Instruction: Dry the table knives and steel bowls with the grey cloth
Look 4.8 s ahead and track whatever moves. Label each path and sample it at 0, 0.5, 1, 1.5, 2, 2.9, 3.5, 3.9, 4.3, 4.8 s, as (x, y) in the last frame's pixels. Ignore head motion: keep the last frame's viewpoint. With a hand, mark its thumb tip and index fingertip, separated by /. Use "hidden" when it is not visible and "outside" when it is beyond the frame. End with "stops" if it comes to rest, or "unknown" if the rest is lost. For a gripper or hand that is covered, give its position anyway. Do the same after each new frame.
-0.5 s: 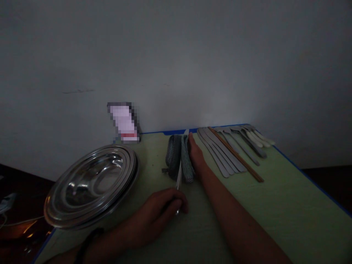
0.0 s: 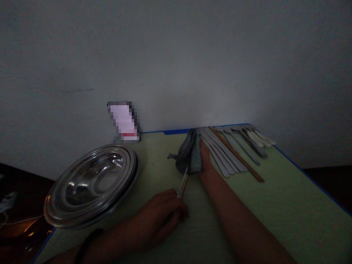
steel table knife: (185, 177) (181, 174) (186, 176) (177, 166) (167, 151) (201, 166) (174, 191) (198, 170) (203, 165) (210, 168)
grey cloth: hidden (181, 157) (190, 151) (177, 157) (201, 176) (255, 172) (205, 197) (246, 172) (264, 167) (265, 174)
left hand: (180, 212)/(186, 223) (178, 207)/(188, 215) (177, 212)/(184, 222) (176, 195)/(183, 191) (162, 180)/(166, 182) (154, 167)/(154, 186) (171, 191)/(166, 210) (163, 173)/(167, 192) (160, 165)/(177, 177) (171, 178)/(176, 174)

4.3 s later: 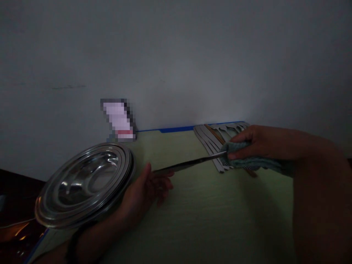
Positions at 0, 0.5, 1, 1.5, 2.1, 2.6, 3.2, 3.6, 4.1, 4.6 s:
steel table knife: (198, 161) (205, 165) (177, 184) (178, 180) (169, 179) (173, 174) (179, 158) (173, 166) (175, 174) (181, 170)
grey cloth: (256, 162) (257, 169) (208, 197) (213, 189) (202, 190) (209, 182) (216, 173) (209, 175) (211, 182) (226, 176)
left hand: (156, 163)/(173, 174) (167, 175)/(172, 171) (173, 183)/(177, 189) (167, 183)/(168, 202) (166, 179)/(165, 199) (156, 173)/(153, 194) (163, 171)/(171, 170) (159, 167)/(165, 179) (162, 170)/(171, 177) (160, 171)/(164, 202)
right hand: (233, 158)/(228, 162) (229, 166)/(222, 158) (186, 189)/(185, 180) (185, 192)/(189, 181) (175, 178)/(179, 180) (185, 183)/(187, 175) (189, 162)/(193, 171) (181, 166)/(186, 178) (186, 184)/(193, 186) (201, 174)/(207, 177)

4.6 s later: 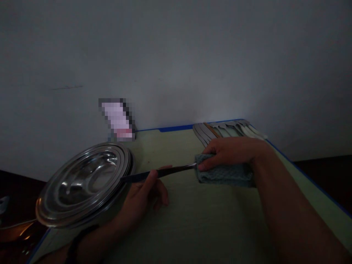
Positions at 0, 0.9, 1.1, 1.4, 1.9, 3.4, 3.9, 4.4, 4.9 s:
steel table knife: (179, 169) (181, 168) (175, 176) (191, 167) (239, 160) (200, 171) (195, 177) (176, 186) (197, 173)
grey cloth: (224, 174) (223, 176) (213, 184) (230, 176) (198, 198) (236, 173) (230, 177) (209, 186) (240, 168)
left hand: (159, 170)/(164, 200) (160, 171)/(169, 190) (164, 176)/(167, 206) (158, 170)/(169, 176) (171, 189)/(167, 209) (158, 177)/(154, 196) (161, 189)/(157, 208) (167, 187)/(160, 206) (167, 186)/(162, 204)
right hand: (199, 172)/(206, 175) (195, 173)/(201, 177) (183, 182)/(193, 184) (206, 174)/(212, 176) (172, 203)/(181, 193) (213, 172)/(213, 173) (206, 179)/(211, 177) (184, 192)/(189, 189) (219, 166)/(219, 168)

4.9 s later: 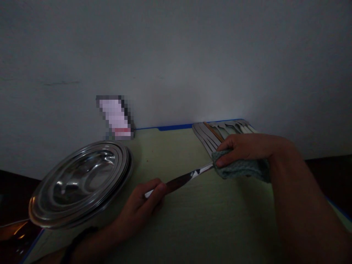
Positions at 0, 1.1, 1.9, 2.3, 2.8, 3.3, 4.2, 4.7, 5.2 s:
steel table knife: (197, 172) (198, 174) (202, 170) (202, 164) (189, 169) (194, 169) (188, 145) (197, 161) (206, 141)
grey cloth: (240, 168) (236, 174) (242, 172) (244, 166) (223, 175) (229, 174) (189, 170) stops
left hand: (166, 185)/(161, 204) (170, 184)/(172, 198) (167, 184)/(177, 180) (165, 175)/(172, 176) (168, 177)/(173, 172) (168, 176)/(170, 172) (157, 169)/(159, 164) (166, 172)/(167, 165) (170, 177)/(172, 182)
right hand: (219, 166)/(219, 167) (212, 172)/(214, 169) (218, 169)/(222, 170) (215, 158)/(222, 165) (193, 170)/(206, 171) (201, 170)/(208, 172) (211, 130)/(200, 134) (210, 163)/(210, 163) (212, 142)/(214, 146)

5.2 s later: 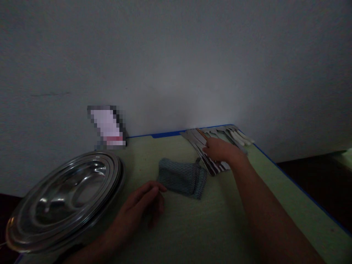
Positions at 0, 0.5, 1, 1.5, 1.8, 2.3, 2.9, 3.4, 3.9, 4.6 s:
steel table knife: (198, 149) (201, 152) (200, 152) (187, 142) stops
grey cloth: (181, 177) (181, 177) (181, 177) (181, 177) (175, 193) (178, 196) (208, 153) (196, 148) (185, 133) (176, 179)
small steel bowl: (69, 196) (69, 196) (69, 196) (69, 196) (79, 183) (84, 189) (164, 183) (166, 189) (165, 193) (168, 198)
left hand: (162, 188)/(165, 192) (166, 194)/(167, 204) (167, 196)/(169, 205) (122, 176)/(116, 177) (110, 190)/(101, 196) (87, 188)/(80, 194) (167, 204)/(169, 202) (152, 203)/(167, 196) (156, 176)/(150, 163) (148, 177)/(147, 164)
right hand: (204, 149)/(207, 152) (208, 150)/(208, 152) (202, 152)/(206, 145) (174, 182)/(174, 169) (174, 192)/(170, 173) (177, 195)/(172, 174) (197, 143)/(197, 137) (185, 142)/(186, 142) (180, 134)/(184, 130) (172, 187)/(174, 172)

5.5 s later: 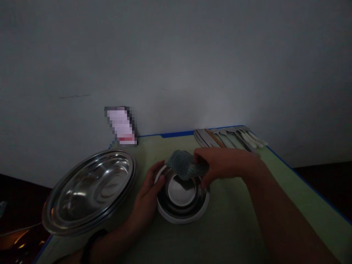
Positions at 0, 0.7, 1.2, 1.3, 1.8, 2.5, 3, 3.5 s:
grey cloth: (185, 166) (184, 163) (187, 170) (186, 169) (191, 176) (187, 159) (192, 133) (195, 125)
small steel bowl: (182, 193) (182, 192) (181, 194) (181, 194) (181, 195) (187, 184) (181, 150) (177, 117)
left hand: (165, 174)/(163, 163) (165, 172)/(162, 161) (164, 173)/(163, 162) (164, 173)/(164, 163) (164, 172)/(164, 164) (172, 180)/(168, 163) (174, 126)/(182, 123) (169, 99)/(175, 90)
right hand: (204, 186)/(197, 166) (202, 174)/(194, 168) (200, 190)/(197, 177) (200, 197)/(195, 179) (206, 186)/(201, 172) (193, 166)/(190, 159) (189, 123)/(184, 121) (194, 114)/(190, 125)

